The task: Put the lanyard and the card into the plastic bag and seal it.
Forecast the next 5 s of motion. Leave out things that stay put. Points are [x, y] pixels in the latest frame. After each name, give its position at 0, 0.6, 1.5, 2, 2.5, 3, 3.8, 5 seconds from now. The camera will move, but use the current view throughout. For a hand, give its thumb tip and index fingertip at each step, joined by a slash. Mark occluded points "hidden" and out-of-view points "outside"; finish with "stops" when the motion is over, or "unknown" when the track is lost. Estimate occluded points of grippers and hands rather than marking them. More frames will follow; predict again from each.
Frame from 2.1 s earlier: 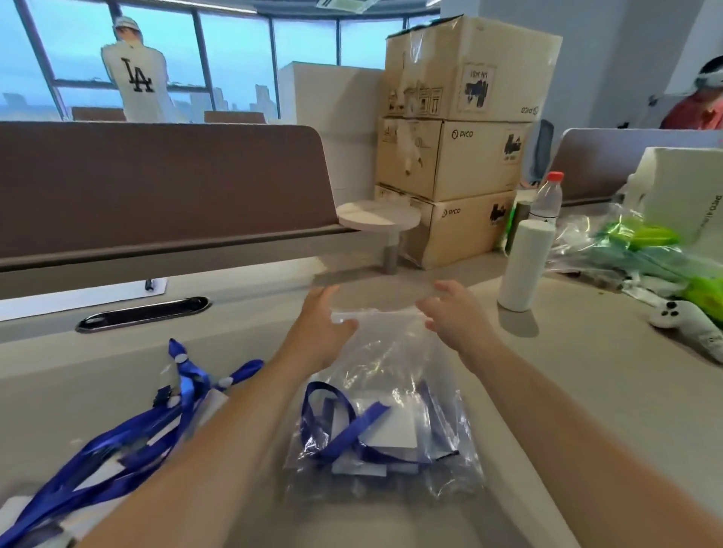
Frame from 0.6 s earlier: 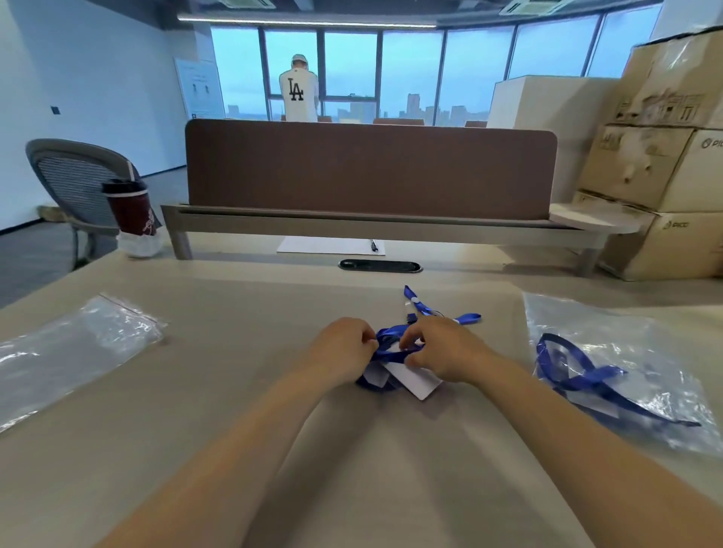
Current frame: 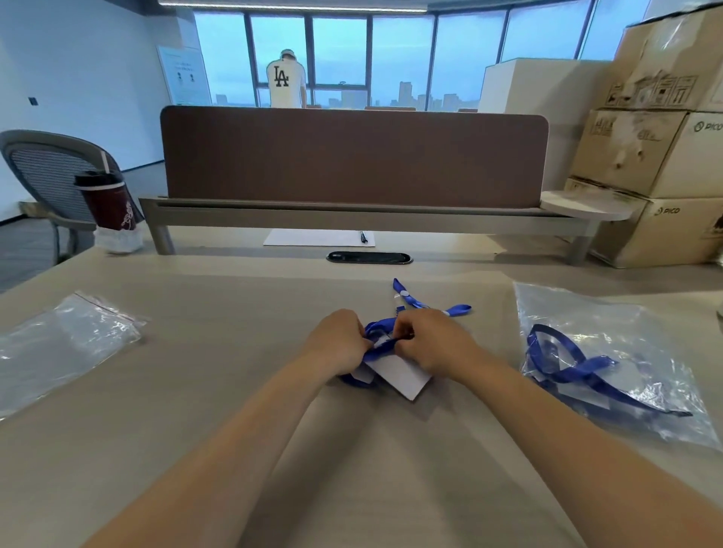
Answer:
blue lanyard: [381, 339] [348, 312] [226, 289] [209, 319] [179, 346] [188, 313] [185, 303] [179, 308]
white card in clear holder: [361, 371] [335, 309] [233, 328] [150, 269] [135, 300] [202, 347] [178, 295] [186, 298]
left hand: [366, 350]/[362, 358] [308, 285]/[315, 282] [212, 319]/[204, 306] [120, 269]/[110, 264] [112, 291]/[105, 289] [177, 318]/[176, 305] [154, 302]/[154, 293] [140, 346]/[141, 324]
right hand: [396, 342]/[394, 340] [359, 275]/[351, 277] [239, 270]/[229, 270] [211, 313]/[200, 319] [175, 362]/[173, 360] [198, 279]/[187, 275] [209, 311]/[201, 309] [195, 322]/[200, 323]

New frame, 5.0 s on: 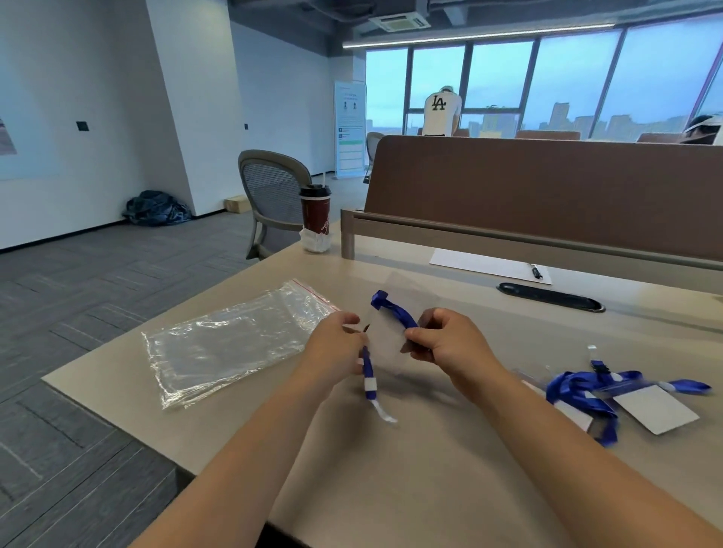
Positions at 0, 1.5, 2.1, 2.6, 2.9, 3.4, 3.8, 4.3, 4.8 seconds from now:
blue lanyard: [393, 314] [428, 304] [422, 315] [422, 314] [420, 317] [383, 300] [374, 300] [389, 299] [467, 341]
white card in clear holder: [404, 307] [430, 323] [428, 326] [425, 325] [414, 335] [376, 321] [367, 322] [385, 326] [457, 370]
clear zip bag with red seal: [237, 341] [237, 341] [237, 341] [237, 341] [237, 341] [237, 341] [237, 335] [251, 341] [309, 400]
left hand: [362, 339]/[361, 321] [402, 312]/[405, 314] [405, 327]/[419, 317] [410, 324]/[422, 316] [384, 321]/[406, 317] [343, 323]/[324, 305] [322, 321]/[318, 322] [338, 321]/[341, 327] [390, 411]/[384, 410]
right hand: [407, 330]/[410, 331] [446, 317]/[447, 315] [430, 325]/[433, 326] [420, 335]/[430, 326] [420, 336]/[430, 329] [385, 312]/[393, 309] [374, 309]/[383, 307] [397, 312]/[402, 309] [468, 353]/[476, 350]

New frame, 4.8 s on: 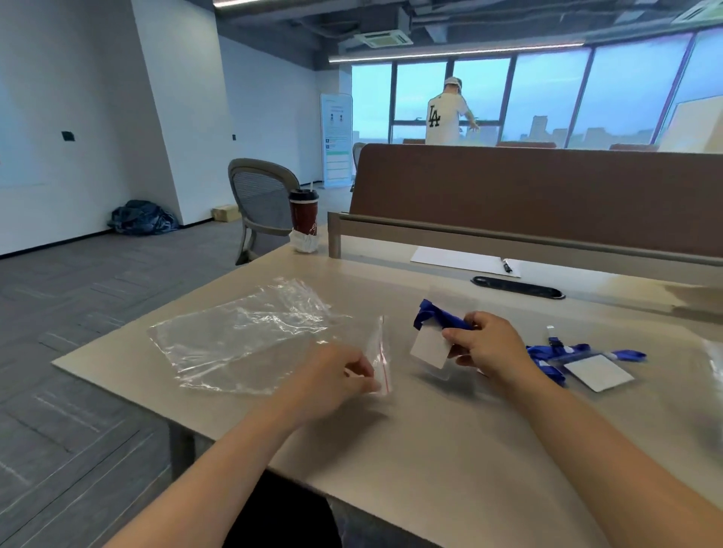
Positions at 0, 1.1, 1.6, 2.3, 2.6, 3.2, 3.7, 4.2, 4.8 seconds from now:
blue lanyard: [441, 318] [411, 323] [417, 334] [409, 346] [403, 342] [401, 356] [393, 346] [397, 337] [403, 342]
white card in clear holder: [433, 343] [405, 350] [412, 361] [390, 366] [386, 364] [381, 364] [381, 351] [377, 334] [389, 338]
clear zip bag with red seal: [305, 356] [337, 351] [362, 343] [354, 344] [363, 347] [371, 346] [377, 331] [388, 325] [401, 329]
left hand: [374, 379]/[370, 378] [373, 337]/[377, 342] [394, 327]/[400, 337] [398, 330]/[402, 336] [396, 320]/[398, 323] [397, 316]/[399, 323] [400, 366]/[384, 339] [353, 306]/[355, 315] [359, 328]/[357, 330]
right hand: [442, 328]/[448, 325] [414, 337]/[420, 338] [411, 347]/[422, 347] [409, 339]/[406, 347] [421, 335]/[415, 337] [426, 329]/[432, 307] [435, 314]/[430, 314] [461, 303]/[449, 308] [458, 333]/[456, 324]

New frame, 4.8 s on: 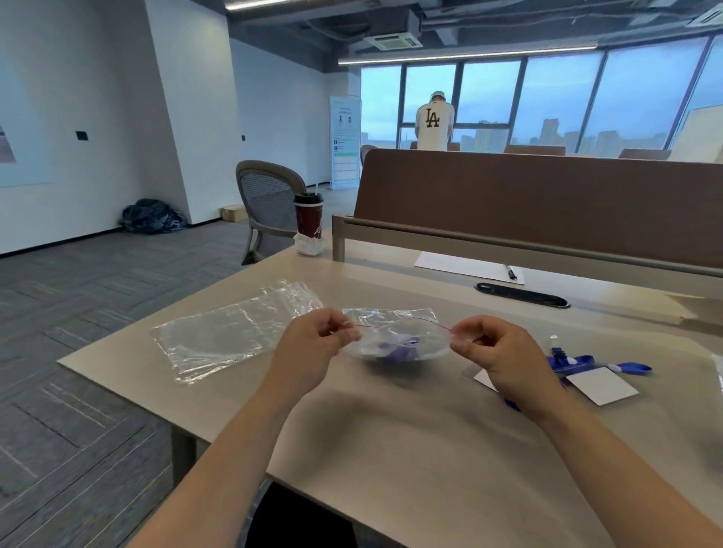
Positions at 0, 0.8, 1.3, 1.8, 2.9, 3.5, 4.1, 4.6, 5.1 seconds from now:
blue lanyard: [398, 349] [398, 370] [388, 375] [384, 376] [382, 377] [387, 373] [391, 375] [406, 367] [409, 370]
white card in clear holder: [384, 345] [382, 364] [373, 367] [368, 368] [368, 367] [374, 368] [379, 368] [382, 367] [385, 366]
clear zip bag with red seal: [393, 337] [392, 352] [378, 355] [372, 356] [378, 359] [383, 353] [393, 357] [397, 353] [405, 354]
left hand: [354, 334]/[352, 336] [353, 345]/[354, 345] [343, 350]/[348, 350] [346, 347]/[350, 348] [336, 346]/[340, 351] [374, 361]/[376, 364] [358, 356]/[360, 358] [398, 357]/[401, 360] [403, 351]/[408, 359]
right hand: [452, 341]/[450, 332] [422, 354]/[421, 330] [376, 351]/[375, 354] [364, 350]/[365, 351] [402, 356]/[401, 360] [392, 359]/[390, 362] [418, 356]/[416, 356] [414, 357]/[415, 359] [442, 347]/[441, 353]

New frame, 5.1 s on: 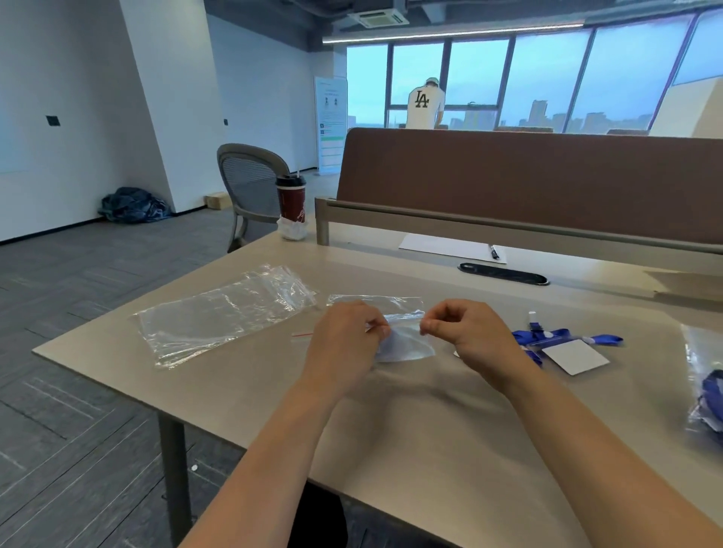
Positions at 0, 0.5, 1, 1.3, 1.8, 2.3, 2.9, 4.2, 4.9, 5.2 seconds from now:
blue lanyard: [390, 345] [383, 343] [377, 340] [388, 321] [519, 339] outside outside outside stops
white card in clear holder: [367, 341] [370, 340] [362, 336] [373, 317] [511, 331] outside outside outside stops
clear zip bag with red seal: [386, 329] [378, 328] [378, 328] [386, 303] [544, 271] outside outside outside stops
blue lanyard: [528, 343] [528, 343] [528, 343] [528, 343] [528, 343] [528, 343] [528, 343] [528, 343] [510, 363] [513, 356]
left hand: [384, 326]/[389, 333] [337, 335]/[320, 320] [312, 332]/[313, 332] [332, 288]/[327, 275] [493, 130]/[497, 133] outside outside [494, 347]/[470, 347] [474, 359]/[467, 325] [478, 363]/[460, 332]
right hand: [422, 321]/[422, 327] [439, 318]/[436, 325] [435, 333]/[429, 337] [459, 281]/[447, 289] outside/[708, 172] outside outside [524, 356]/[510, 330] [502, 345]/[491, 324] [501, 330]/[494, 327]

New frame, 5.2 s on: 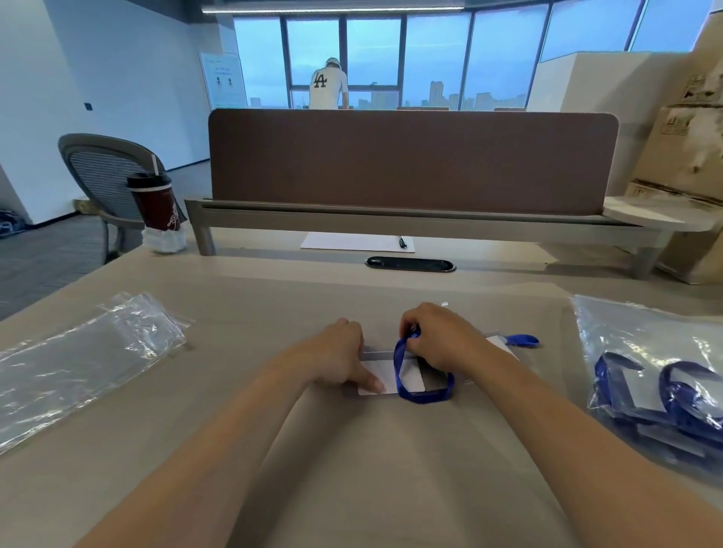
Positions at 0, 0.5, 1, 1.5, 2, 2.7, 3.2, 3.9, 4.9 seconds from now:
blue lanyard: [420, 367] [364, 294] [379, 301] [382, 289] [361, 286] [334, 317] [338, 318] [321, 283] [346, 311]
white card in clear holder: [390, 375] [334, 291] [335, 298] [333, 295] [338, 287] [345, 302] [346, 302] [323, 226] [338, 342]
left hand: [384, 385]/[362, 350] [311, 263]/[312, 266] [306, 270]/[316, 268] [304, 271]/[316, 266] [301, 263]/[315, 259] [330, 268]/[317, 264] [326, 269]/[320, 267] [300, 196]/[290, 195] [331, 300]/[329, 291]
right hand: [406, 339]/[399, 337] [359, 251]/[355, 250] [381, 251]/[369, 261] [384, 238]/[373, 237] [358, 234]/[348, 229] [358, 255]/[322, 249] [363, 252]/[328, 247] [339, 305]/[319, 292] [365, 281]/[367, 280]

